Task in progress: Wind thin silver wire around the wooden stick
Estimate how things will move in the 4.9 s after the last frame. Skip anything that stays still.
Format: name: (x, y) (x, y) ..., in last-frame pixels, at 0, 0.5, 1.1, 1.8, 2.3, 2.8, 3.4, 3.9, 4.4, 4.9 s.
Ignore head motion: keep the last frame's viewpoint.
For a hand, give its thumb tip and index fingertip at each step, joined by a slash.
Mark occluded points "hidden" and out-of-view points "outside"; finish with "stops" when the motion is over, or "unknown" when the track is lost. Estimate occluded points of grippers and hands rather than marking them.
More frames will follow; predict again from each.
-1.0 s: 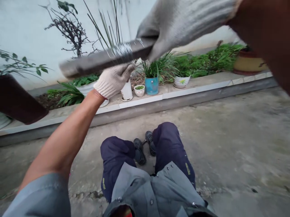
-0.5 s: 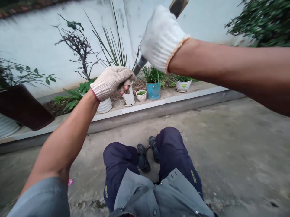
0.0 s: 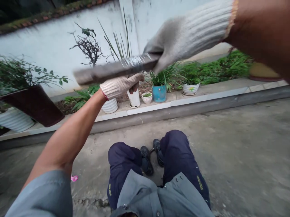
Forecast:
wooden stick with wire coil: (129, 65) (148, 47) (125, 37) (133, 3) (137, 25) (127, 70) (141, 82) (146, 111) (146, 84) (145, 91)
left hand: (144, 76)/(139, 84) (142, 77)/(138, 82) (140, 66)/(134, 76) (119, 75)/(140, 90) (142, 118)/(142, 121) (113, 99)/(103, 92) (140, 100)/(142, 103) (140, 103)/(140, 104) (143, 104)/(143, 111) (140, 106)/(140, 110)
right hand: (157, 73)/(160, 66) (135, 52)/(147, 44) (148, 56)/(153, 50) (147, 29)/(152, 29) (154, 39)/(152, 37) (144, 78)/(143, 75) (150, 82)/(148, 82) (159, 100)/(157, 102) (154, 80)/(153, 82) unknown

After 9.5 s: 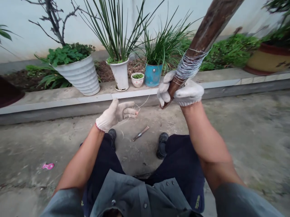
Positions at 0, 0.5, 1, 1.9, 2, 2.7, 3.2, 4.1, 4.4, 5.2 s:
wooden stick with wire coil: (194, 57) (187, 64) (195, 73) (190, 93) (190, 93) (192, 94) (194, 86) (179, 88) (179, 87) (163, 89)
thin silver wire: (143, 104) (138, 108) (136, 113) (136, 109) (137, 108) (132, 109) (129, 109) (129, 120) (130, 121) (132, 123)
left hand: (119, 98)/(137, 106) (131, 105)/(139, 106) (132, 113)/(130, 110) (121, 106)/(118, 105) (117, 103)/(117, 103) (114, 109)/(110, 99) (109, 118)/(106, 108) (110, 135)/(102, 136) (111, 126)/(109, 121) (107, 132)/(110, 134)
right hand: (178, 95)/(167, 81) (178, 96)/(162, 86) (186, 103)/(167, 93) (184, 117)/(167, 108) (186, 117)/(167, 108) (184, 118)/(168, 108) (183, 112)/(171, 101) (171, 112)/(163, 101) (168, 113)/(162, 102) (158, 110)/(154, 101)

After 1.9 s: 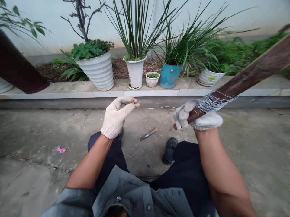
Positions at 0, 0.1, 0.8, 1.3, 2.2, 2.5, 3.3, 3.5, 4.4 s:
wooden stick with wire coil: (220, 98) (220, 98) (224, 99) (227, 90) (206, 91) (205, 90) (184, 90) (180, 89) (210, 77)
thin silver wire: (152, 108) (152, 107) (147, 108) (144, 107) (143, 119) (144, 120) (145, 122) (145, 124) (125, 132)
left hand: (136, 103)/(133, 102) (132, 100)/(132, 100) (128, 105)/(125, 95) (123, 114)/(121, 104) (122, 131)/(115, 131) (124, 122)/(122, 116) (120, 128)/(122, 130) (125, 139)/(125, 139) (95, 125)/(96, 134)
right hand: (208, 125)/(187, 111) (210, 125)/(188, 111) (208, 125)/(189, 112) (207, 118)/(193, 104) (191, 117)/(182, 103) (187, 118)/(181, 105) (175, 112)/(170, 102) (170, 108)/(168, 100) (184, 121)/(178, 96)

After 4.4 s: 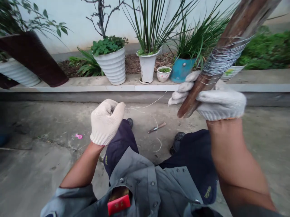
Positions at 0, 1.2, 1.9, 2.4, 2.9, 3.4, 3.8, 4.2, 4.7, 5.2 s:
wooden stick with wire coil: (220, 59) (169, 99) (166, 99) (184, 104) (195, 87) (185, 66) (172, 75) (169, 69) (175, 66) (189, 54)
thin silver wire: (144, 108) (153, 108) (159, 111) (152, 121) (162, 116) (161, 113) (155, 109) (140, 94) (146, 91) (144, 89)
left hand: (119, 104)/(120, 112) (153, 108)/(152, 110) (157, 107)/(157, 114) (136, 102)/(136, 100) (156, 108)/(160, 99) (147, 116)/(147, 112) (139, 119)/(138, 117) (124, 93)/(125, 89) (136, 103)/(137, 99) (132, 95)/(132, 87)
right hand: (195, 96)/(191, 79) (167, 99)/(171, 102) (175, 120)/(165, 115) (182, 125)/(168, 118) (189, 112)/(176, 100) (180, 92)/(175, 78) (174, 75)/(164, 67) (171, 101)/(160, 86) (176, 98)/(166, 82) (184, 96)/(172, 77)

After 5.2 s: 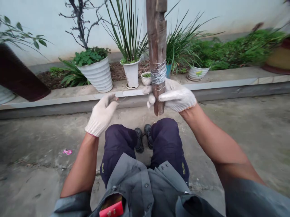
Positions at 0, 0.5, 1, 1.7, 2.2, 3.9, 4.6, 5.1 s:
wooden stick with wire coil: (158, 66) (165, 53) (163, 42) (164, 9) hidden hidden hidden hidden
thin silver wire: (128, 96) (122, 87) (118, 92) (92, 94) (78, 111) (104, 14) hidden (153, 0)
left hand: (118, 103)/(118, 95) (116, 108)/(101, 83) (105, 106)/(108, 105) (52, 87)/(38, 73) (21, 126)/(17, 88) (89, 33)/(103, 46) unknown
right hand: (160, 100)/(150, 85) (164, 97)/(148, 76) (164, 97)/(144, 72) (164, 102)/(129, 64) (161, 108)/(117, 67) unknown

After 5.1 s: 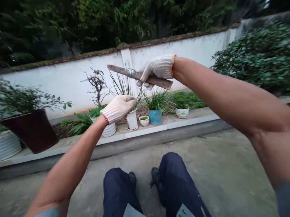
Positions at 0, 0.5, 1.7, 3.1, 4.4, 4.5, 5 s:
wooden stick with wire coil: (137, 75) (155, 116) (163, 145) (162, 155) (162, 144) (156, 138) (166, 147)
thin silver wire: (139, 95) (144, 114) (153, 146) (154, 153) (156, 146) (157, 146) (158, 150)
left hand: (135, 102)/(135, 107) (139, 113)/(139, 115) (150, 144)/(151, 148) (151, 150)/(150, 153) (154, 145)/(154, 148) (156, 147)/(155, 152) (159, 151)/(157, 156)
right hand: (137, 84)/(139, 84) (160, 118)/(160, 118) (167, 142)/(168, 144) (165, 151)/(166, 151) (165, 147)/(167, 146) (161, 144)/(164, 143) (169, 143)/(172, 145)

